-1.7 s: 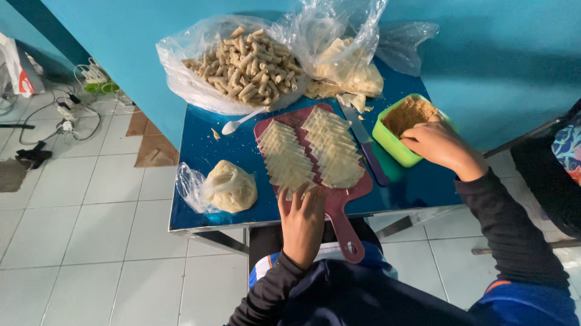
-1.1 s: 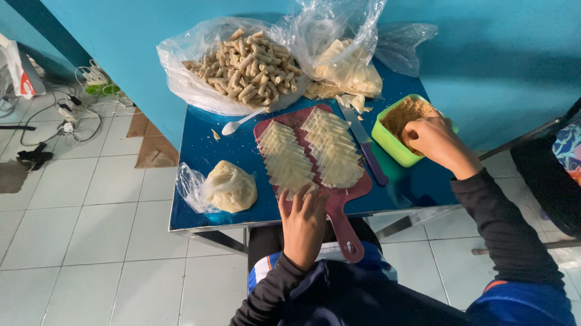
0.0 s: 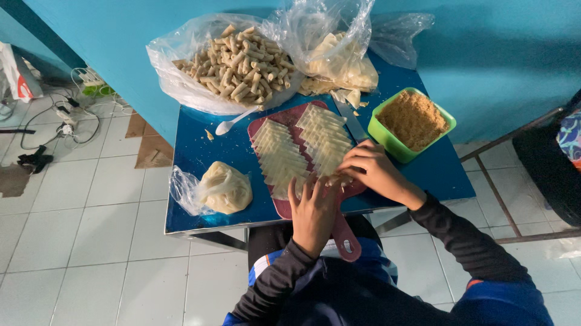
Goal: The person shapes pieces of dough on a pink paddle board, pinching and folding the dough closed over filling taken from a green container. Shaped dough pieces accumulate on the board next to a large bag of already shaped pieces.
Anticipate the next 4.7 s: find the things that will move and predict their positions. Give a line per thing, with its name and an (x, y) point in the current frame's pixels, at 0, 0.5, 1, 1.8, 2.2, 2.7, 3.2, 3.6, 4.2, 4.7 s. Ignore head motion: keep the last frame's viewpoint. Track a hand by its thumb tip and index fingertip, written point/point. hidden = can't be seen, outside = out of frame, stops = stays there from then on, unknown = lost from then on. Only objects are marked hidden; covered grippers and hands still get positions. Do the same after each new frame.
left hand: (339, 192)/(336, 179) (321, 202)/(323, 186) (290, 203)/(290, 189) (279, 203)/(276, 190) (284, 195)/(277, 186) (293, 194)/(282, 184) (288, 192)/(286, 182) (295, 201)/(296, 189) (281, 196)/(276, 190) (284, 197)/(275, 188)
right hand: (344, 172)/(342, 168) (344, 171)/(349, 167) (419, 141)/(426, 144) (375, 129)/(378, 130) (294, 187)/(295, 184) (301, 191)/(301, 185) (306, 189)/(304, 181) (337, 164)/(336, 160) (345, 169)/(348, 166) (347, 168)/(350, 165)

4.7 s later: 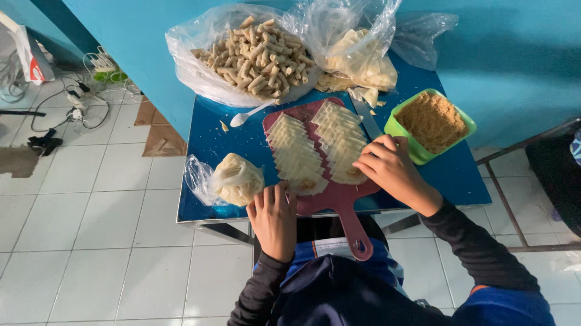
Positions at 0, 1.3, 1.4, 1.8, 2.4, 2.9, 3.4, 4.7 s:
left hand: (293, 193)/(284, 184) (305, 188)/(299, 185) (306, 189)/(301, 185) (303, 189)/(300, 181) (298, 200)/(301, 190) (304, 187)/(295, 180) (300, 176)/(296, 170) (297, 190)/(302, 175)
right hand: (358, 167)/(361, 165) (324, 182)/(328, 178) (322, 183)/(324, 177) (318, 189)/(314, 179) (320, 192)/(315, 188) (311, 184)/(313, 178) (309, 180)/(313, 173) (316, 180)/(309, 172)

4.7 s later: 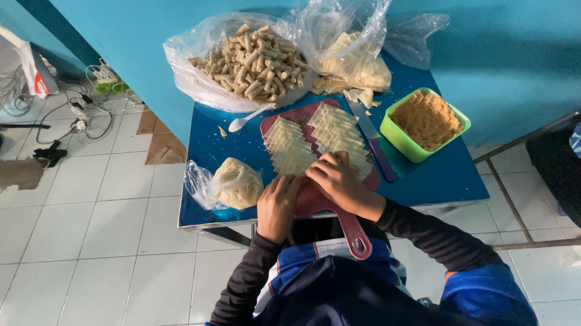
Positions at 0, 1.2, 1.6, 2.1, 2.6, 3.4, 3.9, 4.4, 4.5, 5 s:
small dough wrapper roll: (304, 177) (306, 175) (305, 174) (305, 170) (304, 169) (306, 176) (309, 161) (302, 129) hidden hidden
left hand: (297, 192)/(301, 178) (297, 187)/(300, 177) (299, 181)/(297, 175) (299, 177)/(298, 168) (297, 182)/(296, 166) (298, 184)/(299, 163) (285, 187)/(280, 167) (291, 186)/(283, 167) (298, 187)/(292, 168) (321, 185)/(323, 172)
right hand: (316, 182)/(309, 174) (312, 181)/(310, 172) (311, 180)/(311, 172) (314, 177)/(312, 169) (311, 178)/(308, 167) (317, 178)/(312, 173) (317, 164)/(312, 159) (304, 126)/(299, 121) (307, 88)/(305, 65) (367, 155)/(361, 146)

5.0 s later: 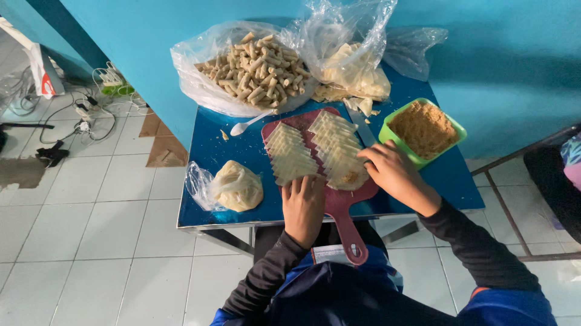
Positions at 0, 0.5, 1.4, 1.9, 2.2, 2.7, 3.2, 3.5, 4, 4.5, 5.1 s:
left hand: (320, 192)/(322, 179) (325, 189)/(319, 180) (343, 179)/(336, 173) (341, 186)/(339, 172) (336, 195)/(337, 184) (335, 183)/(331, 175) (333, 174)/(329, 172) (329, 181)/(333, 168) (332, 192)/(337, 178) (334, 189)/(336, 173) (335, 178)/(335, 170)
right hand: (366, 163)/(360, 154) (363, 174)/(364, 169) (353, 178)/(354, 170) (353, 185)/(347, 177) (354, 188)/(350, 179) (346, 178)/(347, 171) (345, 177)/(348, 170) (347, 179)/(344, 173) (348, 180)/(343, 172) (348, 178)/(344, 171) (348, 178)/(347, 169)

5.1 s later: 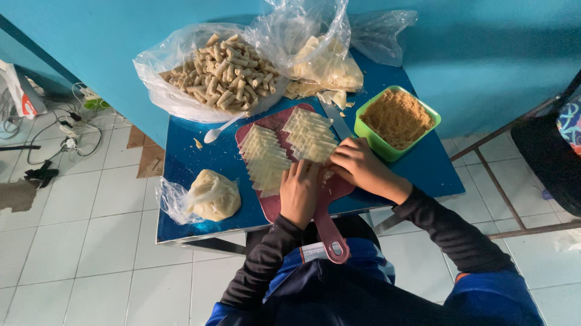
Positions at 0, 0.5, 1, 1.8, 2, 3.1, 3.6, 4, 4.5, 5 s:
left hand: (320, 173)/(320, 165) (318, 177)/(319, 168) (319, 170)/(317, 166) (315, 171)/(314, 150) (312, 179)/(315, 157) (324, 185)/(325, 169) (319, 189)/(320, 171) (309, 183)/(306, 167) (315, 182)/(305, 171) (322, 179)/(313, 166)
right hand: (334, 171)/(332, 162) (334, 170)/(333, 163) (333, 168)/(331, 160) (338, 170)/(326, 156) (336, 166)/(323, 149) (362, 74)/(374, 75) (408, 129)/(416, 130) (395, 130)/(395, 127) (335, 155)/(336, 153) (328, 170)/(326, 163)

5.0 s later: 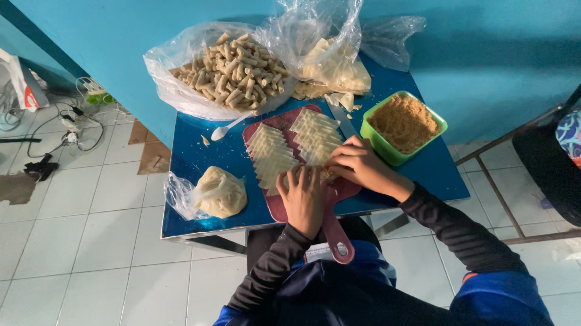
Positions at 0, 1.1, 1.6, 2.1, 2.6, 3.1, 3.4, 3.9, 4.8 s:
small dough wrapper roll: (273, 178) (273, 178) (273, 178) (273, 178) (273, 178) (273, 178) (273, 178) (273, 178) (286, 180)
left hand: (325, 181)/(317, 167) (283, 188)/(279, 175) (269, 192)/(263, 180) (288, 191)/(274, 181) (292, 186)/(274, 181) (295, 192)/(275, 183) (293, 187)/(275, 183) (284, 191)/(274, 191) (290, 182)/(286, 181)
right hand: (331, 172)/(329, 165) (403, 139)/(399, 130) (403, 133)/(405, 133) (310, 167)/(311, 164) (296, 183)/(297, 177) (304, 176)/(298, 173) (301, 178)/(299, 173) (297, 178)/(296, 173) (309, 176)/(309, 169)

